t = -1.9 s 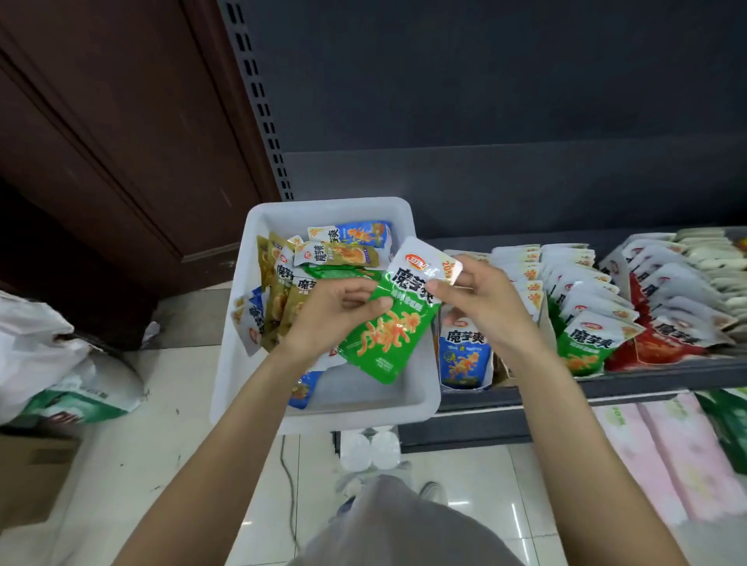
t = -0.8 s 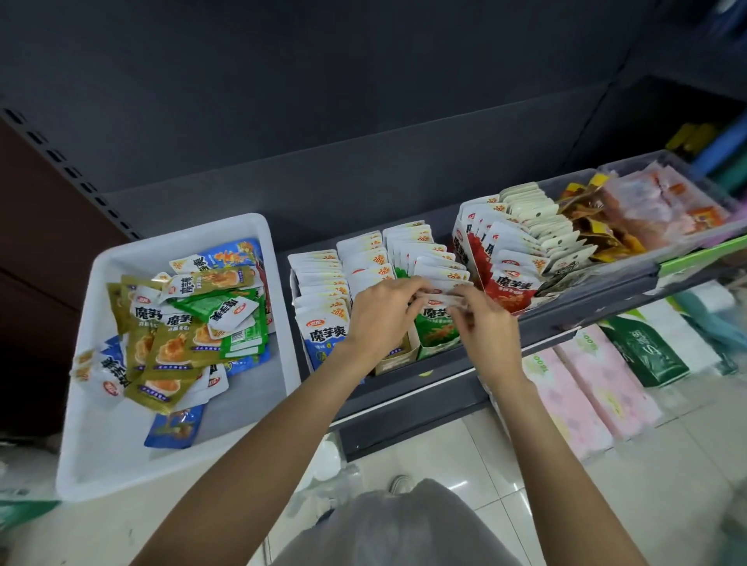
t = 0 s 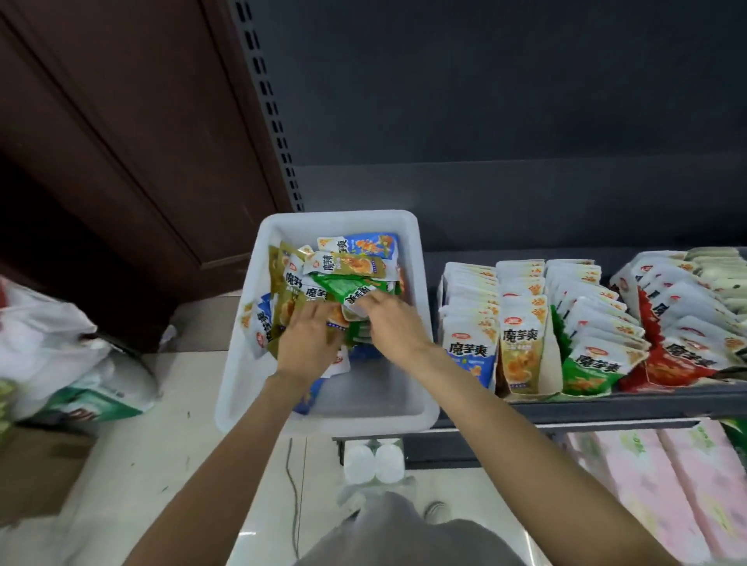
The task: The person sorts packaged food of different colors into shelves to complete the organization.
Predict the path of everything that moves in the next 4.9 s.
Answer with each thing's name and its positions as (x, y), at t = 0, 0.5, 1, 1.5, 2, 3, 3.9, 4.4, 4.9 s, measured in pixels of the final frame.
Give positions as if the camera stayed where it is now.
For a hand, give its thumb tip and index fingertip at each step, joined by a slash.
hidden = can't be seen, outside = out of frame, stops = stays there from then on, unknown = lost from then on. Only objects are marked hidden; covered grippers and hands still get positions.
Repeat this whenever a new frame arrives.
green snack packet: (356, 294) (352, 308) (383, 326) (650, 367) (607, 374) (598, 376) stops
green snack packet: hidden hidden hidden (374, 308) (374, 308) (374, 308) (357, 313) (422, 302) (642, 359)
left hand: (337, 331)/(334, 305) (345, 331)/(354, 303) (384, 310)/(387, 310) (629, 363)/(632, 347) (596, 351)/(595, 345) (382, 312)/(380, 306) (336, 310)/(329, 281) (415, 308)/(417, 289) (622, 362)/(613, 352)
right hand: (379, 321)/(359, 299) (366, 302)/(358, 297) (427, 285)/(419, 283) (678, 371)/(690, 345) (632, 371)/(630, 351) (479, 335)/(468, 321) (409, 291)/(400, 287) (493, 302)/(492, 279) (701, 350)/(697, 346)

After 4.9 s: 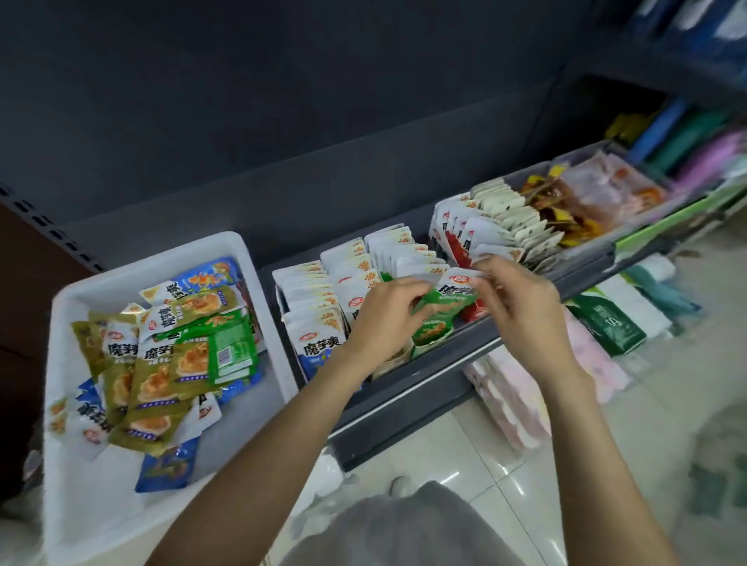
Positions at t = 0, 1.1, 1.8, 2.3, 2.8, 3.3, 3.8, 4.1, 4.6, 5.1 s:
green snack packet: (449, 296) (429, 315) (437, 312) (437, 312) (437, 312) (437, 312) hidden hidden hidden hidden
green snack packet: (231, 347) (231, 347) (231, 347) (222, 336) (181, 339) (313, 331) (444, 313) (444, 312) (435, 315) (430, 318)
left hand: (437, 305)/(431, 298) (410, 290)/(407, 283) (204, 361)/(204, 349) (192, 382)/(192, 361) (157, 359)/(168, 353) (297, 342)/(296, 317) (433, 304)/(432, 297) (429, 308)/(427, 304) (422, 299)/(418, 286) (394, 304)/(397, 296)
right hand: (474, 275)/(471, 273) (431, 294)/(450, 278) (272, 333)/(262, 326) (234, 366)/(232, 344) (227, 338)/(222, 338) (324, 328)/(332, 307) (465, 292)/(473, 290) (461, 294)/(466, 291) (445, 307)/(457, 309) (442, 305)/(453, 289)

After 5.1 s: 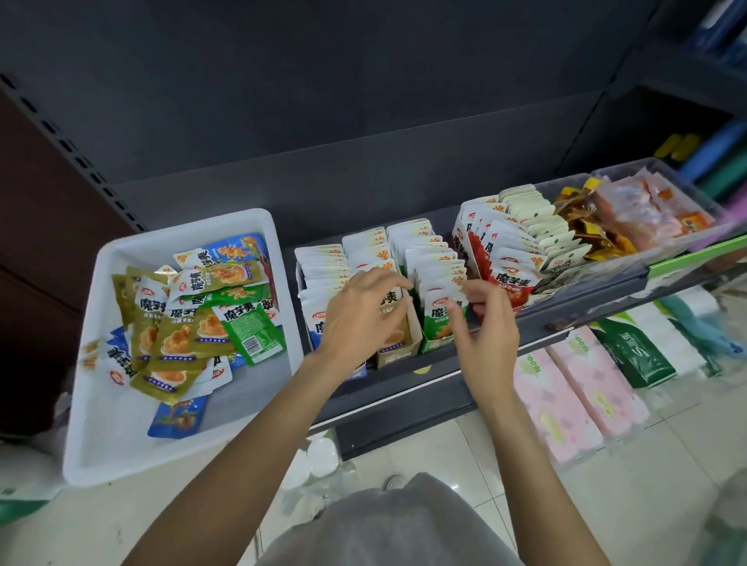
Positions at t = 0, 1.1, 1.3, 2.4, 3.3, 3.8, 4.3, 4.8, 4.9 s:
green snack packet: (251, 329) (217, 317) (240, 306) (454, 310) (447, 314) stops
green snack packet: (236, 296) (236, 296) (236, 296) (236, 296) (236, 296) (236, 296) (222, 300) (170, 314) (175, 317)
left hand: (405, 292)/(409, 285) (188, 322)/(189, 310) (214, 314)/(209, 291) (448, 298)/(435, 298) (362, 281)/(354, 256) (209, 350)/(203, 323) (207, 347)/(206, 324) (167, 331)/(162, 314) (169, 328)/(161, 311)
right hand: (452, 299)/(465, 285) (223, 343)/(214, 315) (251, 333)/(249, 313) (469, 318)/(474, 319) (440, 293)/(440, 280) (227, 311)/(222, 296) (226, 307)/(223, 308) (168, 356)/(179, 348) (187, 333)/(197, 319)

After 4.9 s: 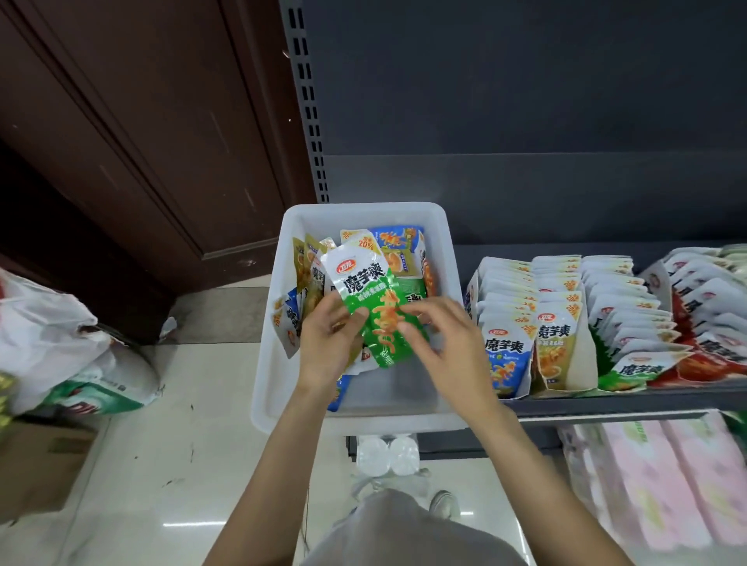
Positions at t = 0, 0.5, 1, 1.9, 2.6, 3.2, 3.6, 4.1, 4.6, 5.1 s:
green snack packet: (371, 299) (692, 361) (661, 366) (652, 365) (637, 360) stops
gold snack packet: (373, 310) (373, 310) (373, 310) (373, 310) (373, 310) (373, 310) (367, 305) (380, 332) (516, 323) (611, 335)
left hand: (366, 309)/(366, 291) (598, 350)/(603, 336) (631, 342)/(629, 330) (621, 341)/(628, 335) (627, 329)/(634, 324) (364, 354)/(362, 328) (362, 322)/(351, 298) (359, 352)/(362, 333) (446, 329)/(466, 312) (516, 336)/(525, 294)
right hand: (397, 322)/(399, 308) (723, 355)/(732, 346) (711, 365)/(701, 354) (679, 353)/(666, 329) (645, 359)/(671, 358) (433, 328)/(421, 319) (380, 336)/(369, 296) (404, 327)/(403, 327) (546, 305)/(557, 279) (629, 310)/(625, 309)

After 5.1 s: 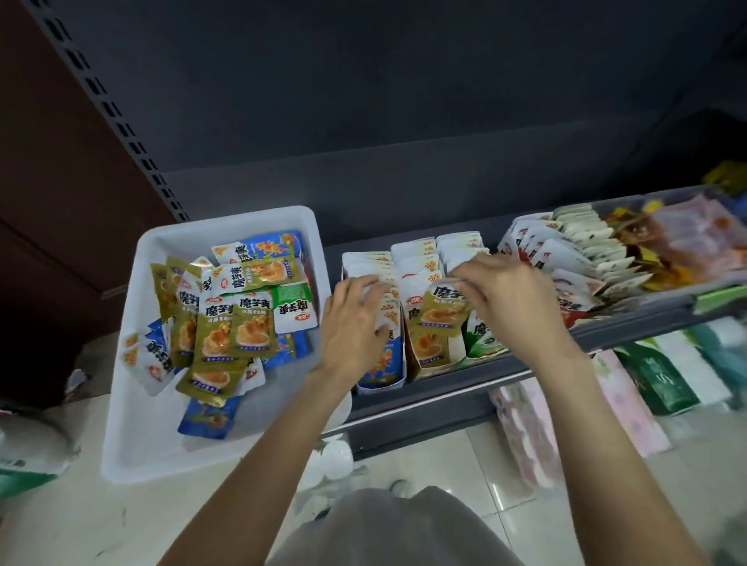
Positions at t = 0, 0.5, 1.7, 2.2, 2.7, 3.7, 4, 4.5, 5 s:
green snack packet: (293, 307) (293, 307) (276, 305) (441, 304) (451, 319) (503, 292) (496, 323) (497, 330) (491, 328)
gold snack packet: (441, 309) (428, 338) stops
left hand: (385, 323)/(385, 282) (354, 297)/(349, 280) (256, 316)/(251, 286) (413, 320)/(413, 305) (434, 311)/(429, 309) (487, 282)/(487, 278) (484, 313)/(481, 308) (492, 317)/(490, 321) (300, 317)/(298, 305)
right hand: (459, 282)/(456, 282) (434, 267)/(431, 256) (310, 274)/(306, 274) (459, 287)/(457, 276) (468, 288)/(463, 277) (542, 264)/(537, 258) (511, 301)/(500, 299) (520, 315)/(493, 312) (438, 301)/(412, 289)

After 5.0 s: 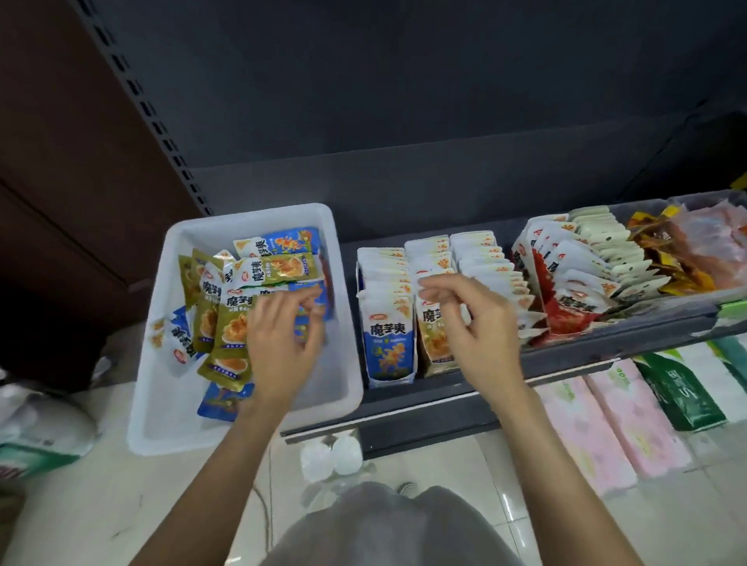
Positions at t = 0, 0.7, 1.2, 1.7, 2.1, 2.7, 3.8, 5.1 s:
gold snack packet: (264, 313) (256, 309) (295, 299) (453, 291) (432, 329) (432, 329) (432, 329) hidden
gold snack packet: (235, 323) (235, 323) (235, 323) (235, 323) (235, 323) (243, 315) (447, 279) (433, 322)
left hand: (314, 306)/(312, 295) (249, 328)/(248, 336) (265, 313)/(268, 312) (434, 288)/(435, 286) (404, 283)/(409, 266) (265, 339)/(232, 310) (424, 286)/(422, 283) (284, 346)/(258, 306)
right hand: (447, 293)/(421, 280) (265, 352)/(254, 322) (318, 293)/(336, 237) (475, 274)/(478, 267) (464, 277)/(458, 252) (266, 323)/(266, 312) (466, 281)/(470, 272) (307, 323)/(297, 312)

